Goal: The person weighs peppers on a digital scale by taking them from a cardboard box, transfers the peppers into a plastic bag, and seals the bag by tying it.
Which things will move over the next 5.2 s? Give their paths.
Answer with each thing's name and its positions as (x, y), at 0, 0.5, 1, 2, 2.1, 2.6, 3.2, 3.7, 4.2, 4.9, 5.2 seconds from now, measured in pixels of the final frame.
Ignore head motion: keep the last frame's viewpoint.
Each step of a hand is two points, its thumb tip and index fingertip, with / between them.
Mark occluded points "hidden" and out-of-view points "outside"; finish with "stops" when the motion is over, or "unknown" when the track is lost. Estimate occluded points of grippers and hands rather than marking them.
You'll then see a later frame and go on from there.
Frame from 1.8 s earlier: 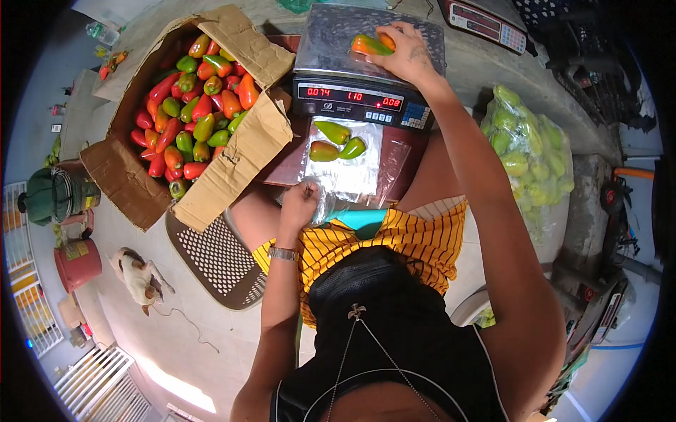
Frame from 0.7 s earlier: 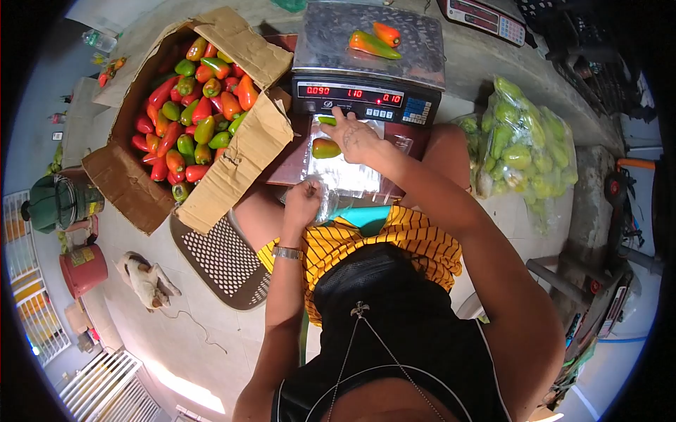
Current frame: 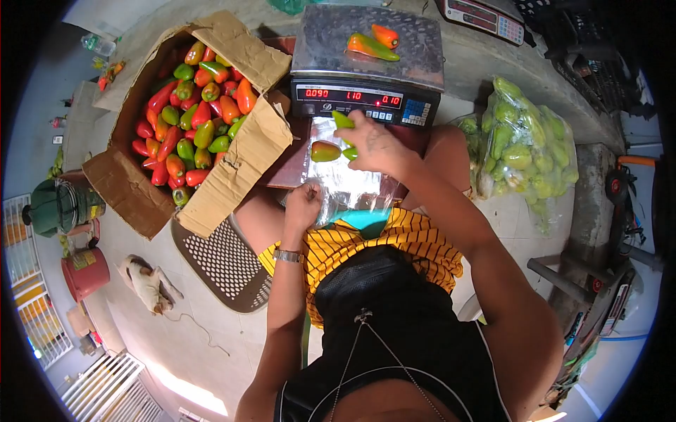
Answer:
orange pepper: (384, 37) (384, 37) (384, 37) (384, 37) (384, 37) (384, 37) (382, 34) (387, 34) (296, 162) (243, 140) (226, 103)
pointed green pepper: (342, 120) (419, 40) stops
short green pepper: (350, 152) (417, 63) stops
blocky green-brown pepper: (325, 152) (325, 152) (325, 152) (327, 129) (342, 103) (355, 59) stops
right hand: (355, 165)/(338, 135) (405, 64)/(410, 33) (407, 54)/(421, 30) (314, 140)/(322, 117) (323, 110)/(343, 98) (350, 72)/(357, 44) (383, 37)/(402, 27) (388, 38)/(404, 29) (301, 177)/(297, 150) (254, 168)/(258, 144) (293, 133)/(301, 112)

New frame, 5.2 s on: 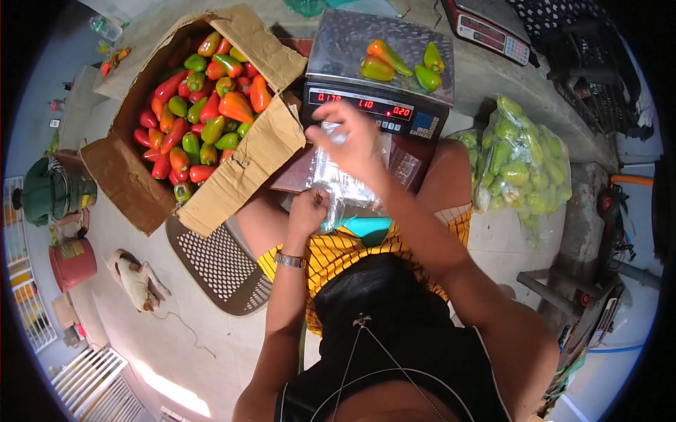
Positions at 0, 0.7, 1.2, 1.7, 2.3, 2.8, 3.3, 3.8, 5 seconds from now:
long orange-green pepper: (388, 56) (397, 145) (399, 205) hidden hidden hidden (353, 155) hidden hidden
pointed green pepper: (433, 57) (433, 57) (433, 57) (433, 57) (433, 57) (436, 61) (430, 98) hidden hidden
short green pepper: (428, 78) (428, 78) (428, 78) (428, 78) (428, 78) (427, 74) (422, 79) (374, 169) hidden
blocky green-brown pepper: (377, 69) (385, 75) (378, 179) (372, 182) (386, 176) (344, 159) (346, 164) (353, 176) hidden
clear plastic bag: (332, 209) (327, 175) (353, 167) (364, 176) (370, 170) (355, 164) (357, 164) (364, 176) (386, 166)
left hand: (327, 198)/(323, 196) (324, 184)/(315, 180) (361, 199)/(349, 154) (356, 197)/(344, 153) (349, 171)/(358, 139) (339, 163)/(334, 128) (345, 170)/(331, 131) (349, 191)/(337, 138) (349, 161)/(334, 140)
right hand: (311, 136)/(320, 116) (374, 95)/(373, 68) (372, 191)/(357, 175) (378, 199)/(393, 161) (396, 179)/(393, 163) (428, 75)/(436, 45) (424, 93)/(410, 70) (384, 157)/(361, 157) (433, 138)/(434, 129)

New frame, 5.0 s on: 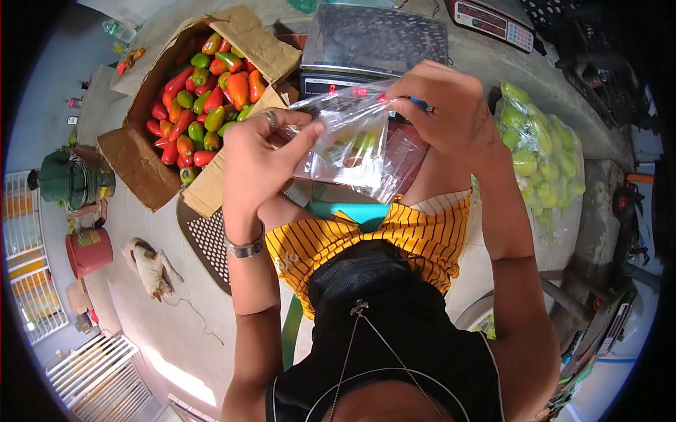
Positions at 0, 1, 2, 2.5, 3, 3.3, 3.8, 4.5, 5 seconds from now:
long orange-green pepper: hidden hidden (351, 243) hidden hidden hidden (351, 200) hidden hidden
clear plastic bag: (351, 137) (347, 150) (358, 225) (336, 202) (332, 173) (405, 194) (352, 181) (363, 167) (362, 184)
left hand: (317, 134)/(306, 117) (373, 226)/(349, 162) (364, 211)/(365, 218) (335, 197)/(333, 202) (310, 154)/(311, 149) (376, 177)/(382, 175) (340, 151)/(342, 148) (348, 146)/(349, 139) (351, 159)/(352, 162)
right hand: (395, 106)/(394, 97) (353, 181)/(349, 165) (427, 123)/(424, 155) (378, 150)/(391, 132) (358, 175)/(358, 197) (376, 192)/(367, 203) (367, 150)/(369, 170) (373, 152)/(369, 165) (376, 151)/(373, 152)

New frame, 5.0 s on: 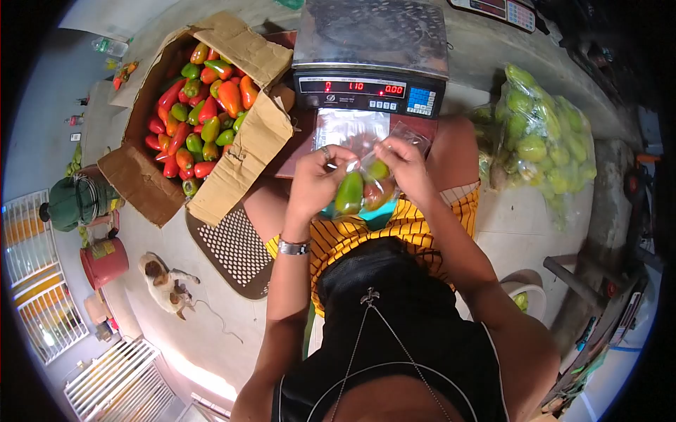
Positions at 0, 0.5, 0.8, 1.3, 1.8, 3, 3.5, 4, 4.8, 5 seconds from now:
long orange-green pepper: hidden (390, 223) (399, 145) (390, 233) (361, 125) hidden hidden hidden hidden hidden
blocky green-brown pepper: (376, 194) (360, 211) (361, 220) (362, 236) hidden hidden hidden hidden (363, 181) (363, 182)
clear plastic bag: (363, 185) (369, 201) (382, 138) (367, 220) (384, 141) (376, 184) (371, 183) (370, 184) (359, 177) (361, 177)
left hand: (350, 160)/(352, 164) (348, 165)/(351, 165) (354, 147)/(355, 144) (351, 196)/(353, 194) (358, 152)/(371, 139) (368, 170)/(375, 162) (366, 170)/(373, 163) (357, 169)/(361, 163) (353, 166)/(354, 161) (353, 167)/(355, 163)
right hand: (376, 150)/(373, 150) (379, 150)/(367, 158) (365, 166)/(354, 181) (375, 201)/(378, 193) (386, 160)/(379, 158) (381, 164)/(382, 157) (375, 162)/(382, 170) (366, 158)/(371, 160) (365, 166)/(360, 157) (365, 165)/(361, 157)

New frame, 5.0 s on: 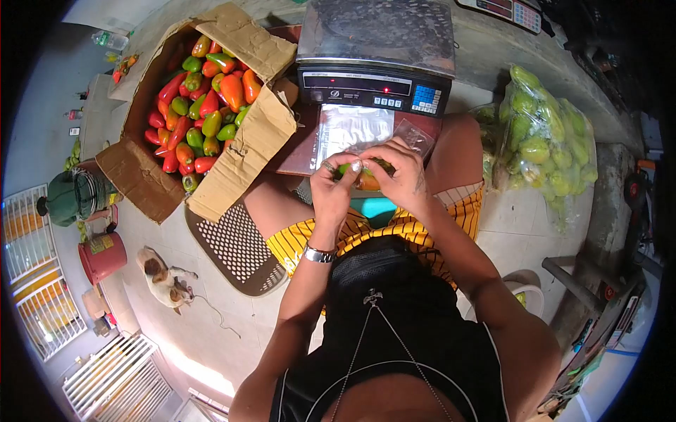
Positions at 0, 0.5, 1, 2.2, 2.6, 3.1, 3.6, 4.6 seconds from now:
blocky green-brown pepper: (368, 180) (369, 188) hidden (373, 144) (368, 144) (363, 143) stops
clear plastic bag: (365, 175) (365, 183) (366, 184) (373, 153) (373, 156) (371, 150) (366, 149) (362, 150)
right hand: (370, 163)/(366, 155) (371, 170)/(366, 161) (368, 173)/(369, 170) (372, 166)/(374, 161) (369, 163)/(370, 158) (370, 168)/(373, 162) (371, 164)/(371, 154) (373, 166)/(373, 160)

